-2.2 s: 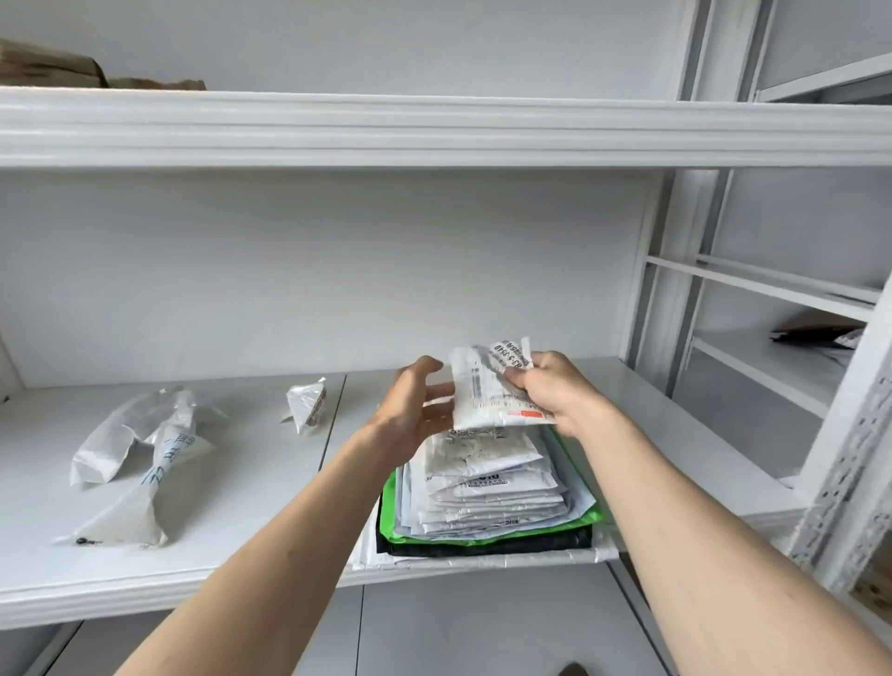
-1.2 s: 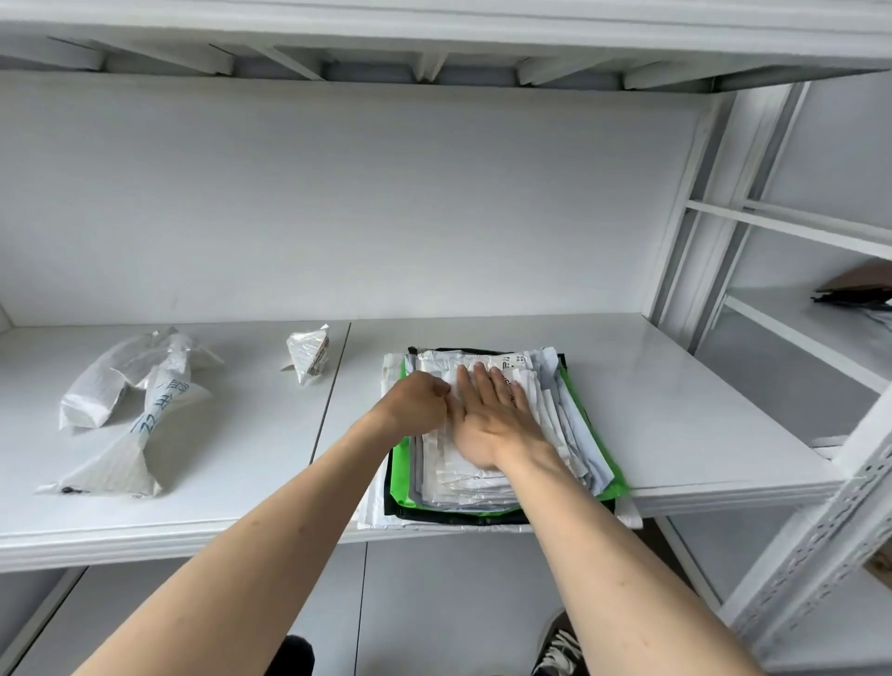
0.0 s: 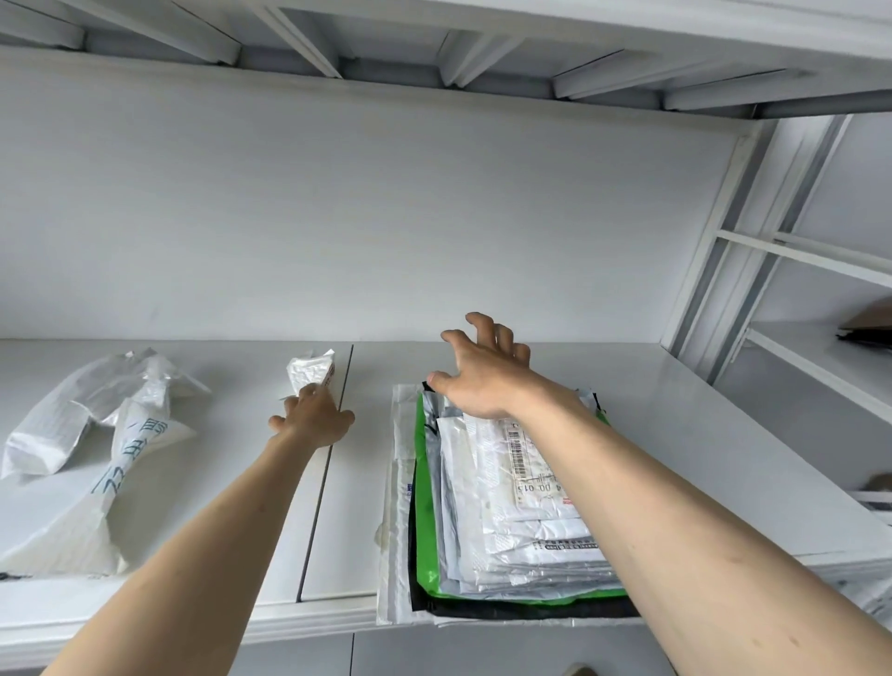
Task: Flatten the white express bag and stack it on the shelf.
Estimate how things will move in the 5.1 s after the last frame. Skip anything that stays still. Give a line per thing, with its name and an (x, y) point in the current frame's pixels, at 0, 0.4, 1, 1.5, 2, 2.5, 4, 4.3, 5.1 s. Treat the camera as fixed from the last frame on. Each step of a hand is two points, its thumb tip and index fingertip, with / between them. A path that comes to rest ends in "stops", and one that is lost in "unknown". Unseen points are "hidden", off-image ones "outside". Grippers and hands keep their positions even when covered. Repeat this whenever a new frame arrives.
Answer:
white express bag labeled 3021: (309, 371) (317, 375) (351, 367) (428, 329) (524, 331) (633, 332) (522, 470) (531, 460) (531, 460)
left hand: (346, 416)/(325, 393) (335, 430)/(322, 412) (343, 379)/(326, 360) (379, 323)/(393, 320) (454, 303)/(477, 256) (606, 358)/(593, 369) (491, 418)/(494, 397) (500, 441)/(500, 426) (494, 430)/(488, 405)
right hand: (432, 369)/(445, 330) (449, 383)/(455, 343) (463, 373)/(465, 334) (464, 315)/(471, 276) (569, 279)/(572, 306) (708, 274)/(686, 287) (503, 426)/(496, 402) (508, 455)/(502, 411) (506, 452)/(503, 409)

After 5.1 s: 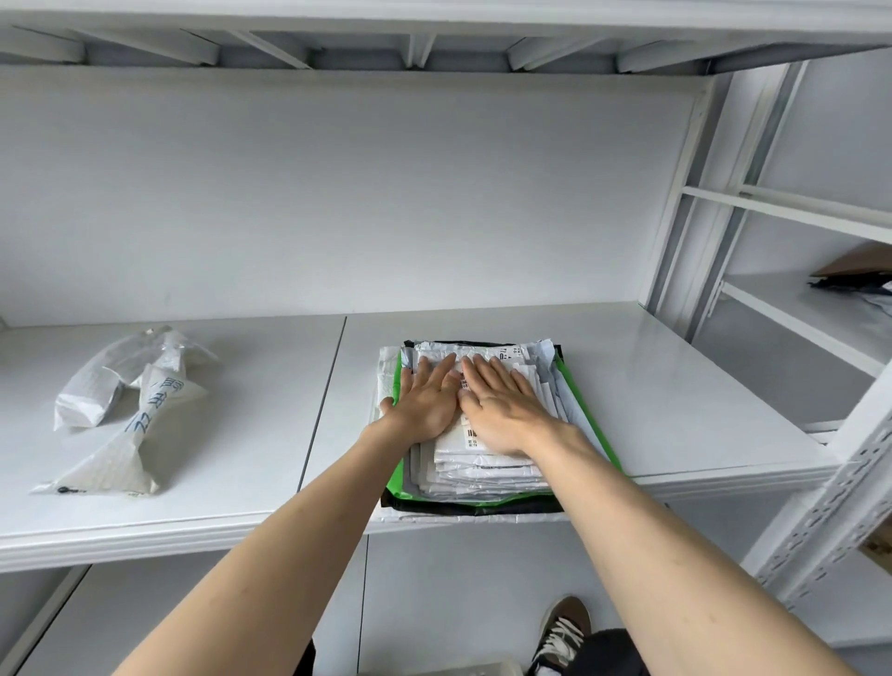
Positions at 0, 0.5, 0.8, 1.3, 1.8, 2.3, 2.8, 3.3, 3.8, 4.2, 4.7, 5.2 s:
white express bag labeled 4011: (158, 353) (158, 353) (158, 353) (144, 353) (172, 304) (273, 243) (454, 226) (485, 355) (458, 388) (462, 415) (462, 415) (484, 351)
white bag with blue lettering: (130, 440) (130, 440) (130, 440) (103, 450) (239, 410) (256, 403) stops
left hand: (455, 370)/(454, 353) (339, 321)/(336, 298) (162, 352)/(159, 330) (105, 362)/(121, 347) (137, 325)/(143, 316) (234, 262)/(241, 251) (399, 248)/(403, 240) (459, 328)/(456, 309) (434, 350)/(437, 335) (443, 383)/(444, 363) (449, 393)/(447, 364) (440, 337)/(434, 304)
right hand: (462, 386)/(464, 353) (346, 314)/(356, 285) (220, 342)/(238, 311) (98, 434)/(105, 430) (212, 358)/(233, 343) (322, 228)/(305, 247) (523, 223)/(514, 221) (536, 325)/(538, 354) (456, 361)/(453, 333) (453, 390)/(453, 361) (451, 392)/(454, 364) (485, 318)/(548, 294)

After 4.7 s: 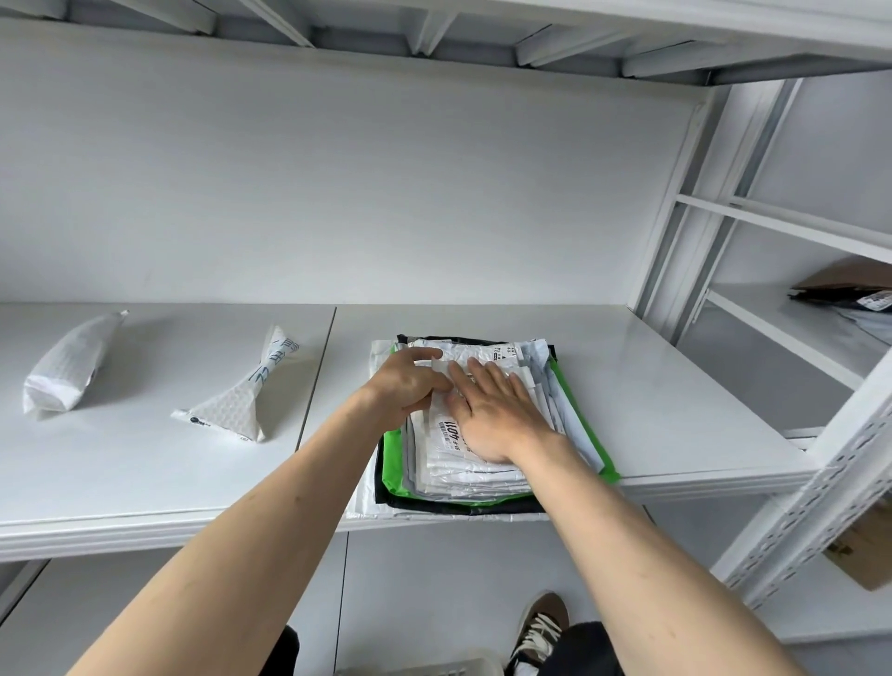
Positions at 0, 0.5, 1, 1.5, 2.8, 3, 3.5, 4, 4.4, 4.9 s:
white express bag labeled 3021: (490, 383) (490, 383) (490, 383) (495, 379) (475, 308) (480, 315) (496, 354) (508, 382) (511, 370) (511, 370)
white express bag labeled 4011: (460, 411) (485, 347) (570, 331) (585, 340) (480, 401) (476, 404) (513, 410) hidden hidden hidden
left hand: (446, 389)/(444, 359) (441, 332)/(435, 298) (533, 437)/(515, 359) (512, 422)/(510, 366) (455, 331)/(476, 294) (457, 340)/(481, 303) (507, 394)/(517, 339) (547, 448)/(539, 370) (543, 399)/(510, 326) (188, 309)/(203, 303)
right hand: (449, 388)/(451, 360) (489, 313)/(549, 293) (598, 337)/(603, 339) (614, 347)/(617, 349) (512, 399)/(517, 357) (475, 424)/(494, 362) (519, 434)/(516, 393) (540, 377)/(540, 390) (500, 319)/(508, 303) (272, 330)/(265, 319)

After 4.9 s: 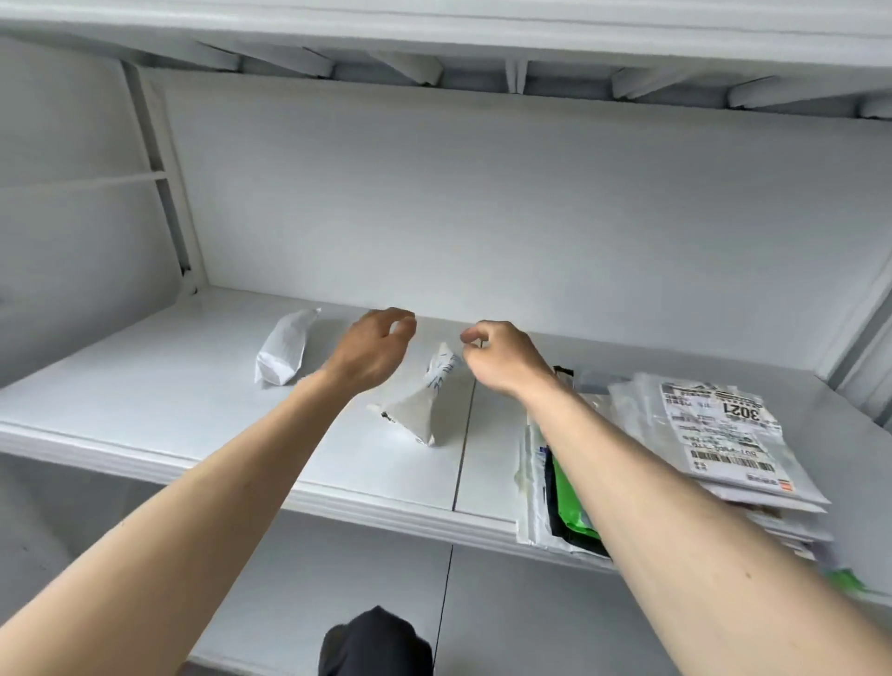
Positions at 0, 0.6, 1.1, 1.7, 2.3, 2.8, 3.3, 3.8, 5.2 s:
white bag with blue lettering: (421, 397) (412, 385) (401, 383) (386, 366) (391, 390) (411, 433) stops
white express bag with yellow-marked label: hidden hidden outside outside outside outside outside outside (337, 392)
left hand: (409, 320)/(413, 315) (365, 390)/(370, 374) (386, 384)/(400, 395) (396, 342)/(409, 361) (390, 373)/(386, 380) (222, 438)/(240, 433) outside outside (330, 286)/(364, 305)
right hand: (470, 348)/(459, 336) (393, 384)/(408, 375) (402, 373)/(419, 356) (387, 363)/(388, 337) (398, 399)/(419, 399) (258, 471)/(243, 472) outside outside (338, 403)/(396, 292)

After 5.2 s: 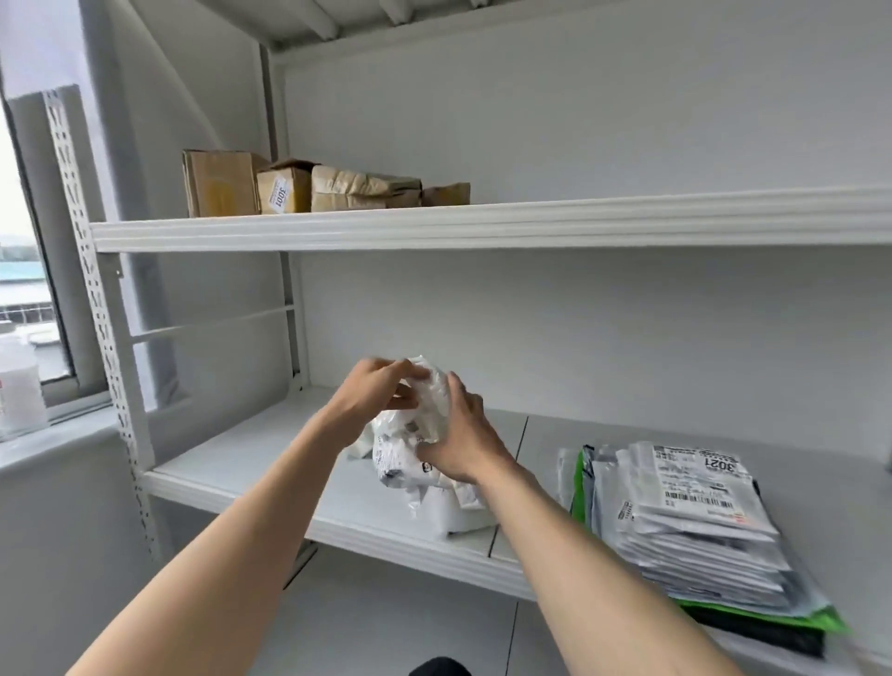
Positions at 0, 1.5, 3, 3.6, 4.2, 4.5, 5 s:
white express bag with yellow-marked label: (411, 429) (546, 379) (470, 498) stops
left hand: (410, 370)/(428, 381) (496, 354)/(484, 370) (461, 470)/(461, 448) (460, 471)/(460, 454) (465, 480)/(464, 460) stops
right hand: (411, 441)/(449, 375) (633, 362)/(648, 342) (464, 484)/(465, 461) (464, 482)/(466, 466) (472, 482)/(473, 468) (471, 482)/(474, 467) (470, 487)/(470, 475)

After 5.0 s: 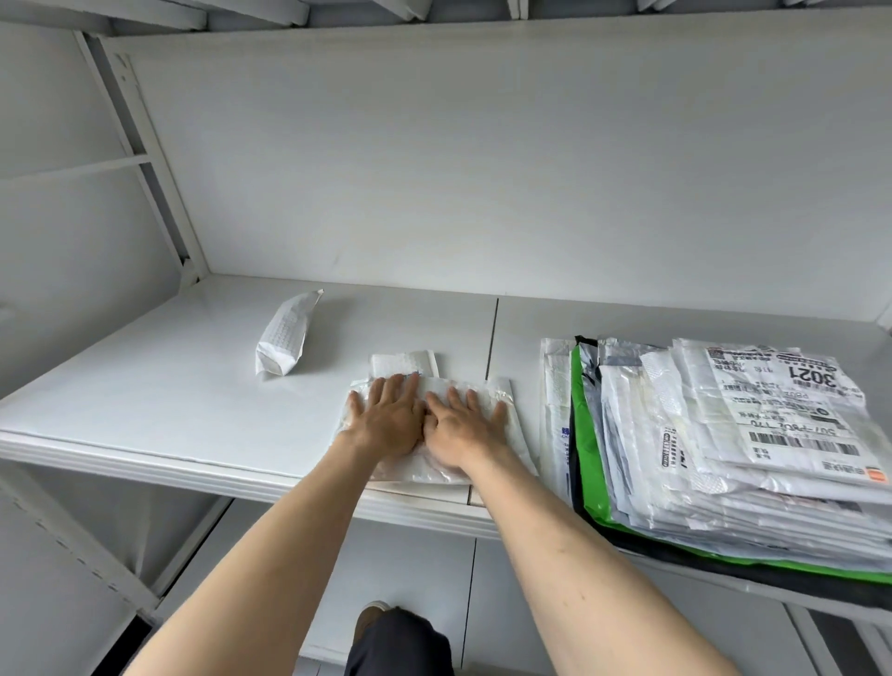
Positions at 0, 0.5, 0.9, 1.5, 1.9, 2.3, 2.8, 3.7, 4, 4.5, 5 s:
white express bag labeled 3021: (780, 414) (780, 414) (780, 414) (780, 414) (780, 414) (780, 414) (780, 414) (780, 414) (759, 387) (756, 399) (755, 380)
white express bag with yellow-marked label: (433, 431) (441, 440) (431, 353) (808, 295) outside outside outside outside outside outside outside
bundle of flattened white bags: (739, 474) (739, 474) (739, 474) (739, 474) (739, 474) (739, 474) (739, 474) (733, 441) (721, 432) (722, 430) (706, 410)
left hand: (419, 398)/(413, 370) (427, 412)/(419, 379) (405, 322)/(403, 315) (744, 279)/(697, 283) outside (813, 579)/outside (798, 553)/outside (776, 521)/(886, 412) (762, 467)/(818, 364) (773, 490)/(825, 396) (742, 439)/(765, 340)
right hand: (432, 412)/(429, 391) (501, 363)/(493, 341) (578, 297)/(566, 274) (890, 334)/(885, 307) outside outside outside outside outside outside outside

